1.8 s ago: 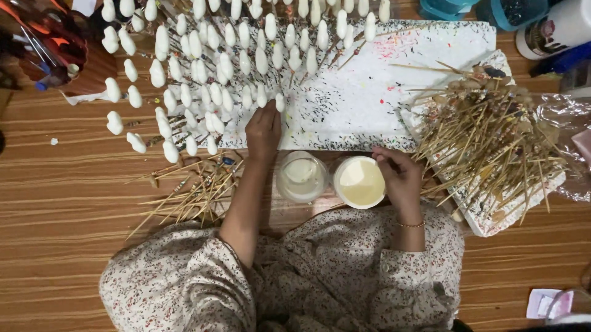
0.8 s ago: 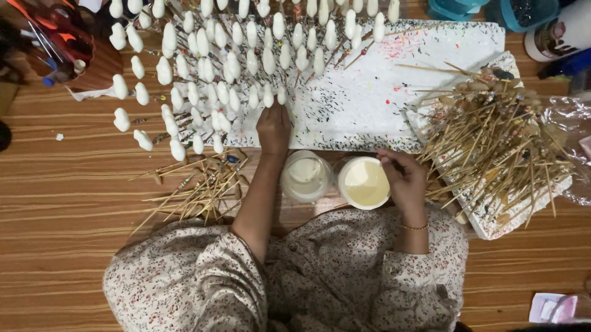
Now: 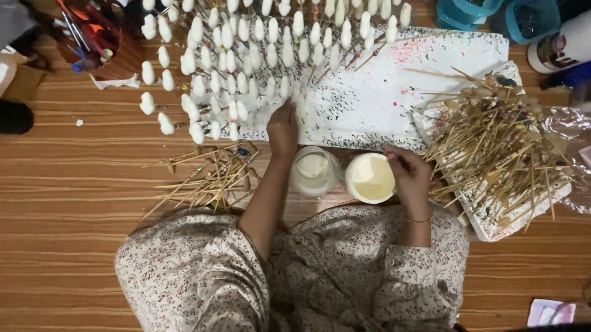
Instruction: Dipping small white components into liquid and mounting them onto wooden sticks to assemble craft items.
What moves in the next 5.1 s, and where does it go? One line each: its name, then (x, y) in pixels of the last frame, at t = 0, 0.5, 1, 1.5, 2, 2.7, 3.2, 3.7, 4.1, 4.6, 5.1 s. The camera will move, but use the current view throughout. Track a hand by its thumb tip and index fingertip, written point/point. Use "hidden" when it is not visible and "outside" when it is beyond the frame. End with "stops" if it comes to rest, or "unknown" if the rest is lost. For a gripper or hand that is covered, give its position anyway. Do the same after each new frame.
wooden stick with red marks and oval tip: hidden hidden (252, 182) (312, 177) (353, 180) (357, 181) (356, 182) (359, 184) (358, 179) (360, 178) (382, 172)
left hand: (291, 108)/(290, 98) (263, 163)/(263, 163) (262, 187)/(263, 186) (293, 185)/(288, 181) (335, 193)/(341, 183) (338, 189)/(347, 183) (342, 186)/(350, 179) (343, 191)/(349, 192) (333, 184)/(338, 181) (331, 195)/(334, 192) (353, 176)/(358, 172)
right hand: (390, 155)/(388, 148) (394, 157)/(392, 149) (391, 162)/(387, 155) (376, 168)/(368, 162) (363, 182)/(362, 170) (368, 179)/(366, 168) (369, 174)/(367, 164) (367, 182)/(365, 174) (379, 171)/(377, 159) (367, 175)/(366, 167) (411, 162)/(412, 152)

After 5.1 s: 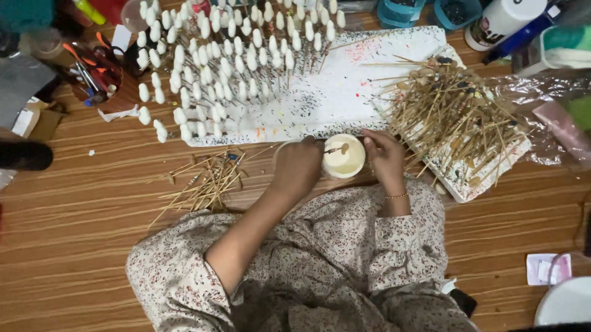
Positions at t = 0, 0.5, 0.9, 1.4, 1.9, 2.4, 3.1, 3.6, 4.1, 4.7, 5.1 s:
left hand: (314, 156)/(319, 154) (329, 146)/(333, 153) (332, 146)/(335, 152) (333, 147)/(337, 152) (304, 173)/(306, 167) (305, 175)/(306, 172) (310, 175)/(308, 173) (309, 174)/(307, 172) stops
right hand: (366, 140)/(364, 131) (357, 143)/(353, 138) stops

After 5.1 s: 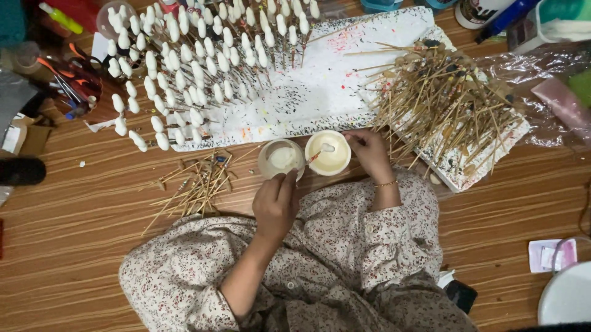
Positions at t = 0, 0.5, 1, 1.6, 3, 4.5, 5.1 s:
wooden stick with red marks and oval tip: (322, 151) (320, 150) (316, 180) (291, 175) hidden (276, 168) (241, 148)
left hand: (292, 179)/(293, 172) (288, 172)/(291, 168) (275, 188)/(283, 190) (273, 157)/(274, 156) (292, 157)/(294, 160) (264, 193)/(265, 187) (237, 149)/(237, 143)

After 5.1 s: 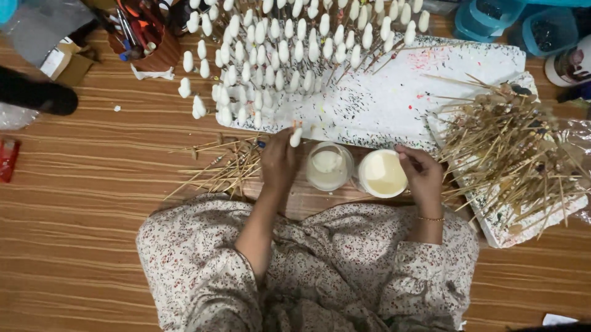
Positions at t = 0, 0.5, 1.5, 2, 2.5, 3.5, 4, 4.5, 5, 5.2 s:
wooden stick with red marks and oval tip: (295, 137) (286, 121) (282, 108) (281, 107) (281, 106) (281, 102) (281, 102) hidden hidden hidden
left hand: (291, 137)/(292, 131) (286, 120)/(283, 112) (284, 119)/(283, 112) (284, 117)/(284, 113) (284, 115)/(283, 112) (287, 125)/(287, 119) (265, 162)/(266, 157) (267, 165)/(268, 166) (278, 168)/(271, 162) (284, 164)/(277, 162)

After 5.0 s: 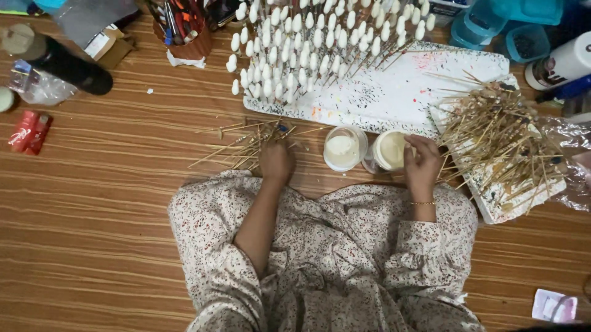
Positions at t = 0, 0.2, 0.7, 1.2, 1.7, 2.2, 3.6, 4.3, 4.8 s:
wooden stick with yellow band and oval tip: hidden (286, 144) (340, 147) (375, 152) (382, 157) (374, 154) hidden hidden (391, 143)
left hand: (290, 153)/(283, 148) (297, 147)/(290, 145) (335, 152)/(335, 146) (364, 160)/(367, 152) (370, 166)/(376, 163) (359, 159)/(358, 159) (380, 142)/(384, 150) (381, 143)/(385, 150) (364, 151)/(365, 148)
right hand: (407, 147)/(405, 139) (407, 146)/(405, 137) (398, 146)/(396, 137) (388, 156)/(389, 145) (392, 155)/(393, 145) (404, 152)/(408, 142) (424, 143)/(423, 138) stops

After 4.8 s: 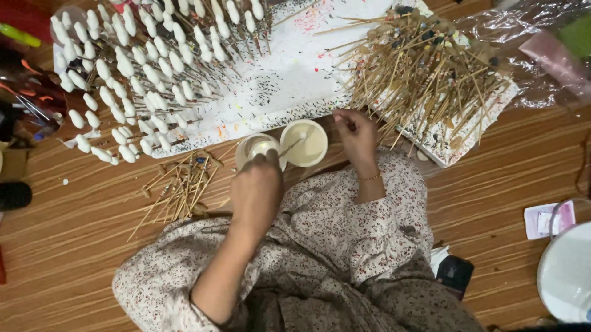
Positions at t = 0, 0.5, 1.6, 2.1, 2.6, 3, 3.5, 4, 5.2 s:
wooden stick with yellow band and oval tip: (294, 145) (294, 152) (283, 150) (287, 149) (288, 154) (287, 152) (287, 153) (283, 153) hidden
left hand: (267, 167)/(270, 162) (276, 179)/(274, 172) (259, 178)/(261, 171) (265, 177)/(264, 171) (270, 179)/(268, 175) (269, 179)/(267, 173) (266, 179)/(263, 170) (259, 177)/(260, 167) (269, 153)/(273, 151)

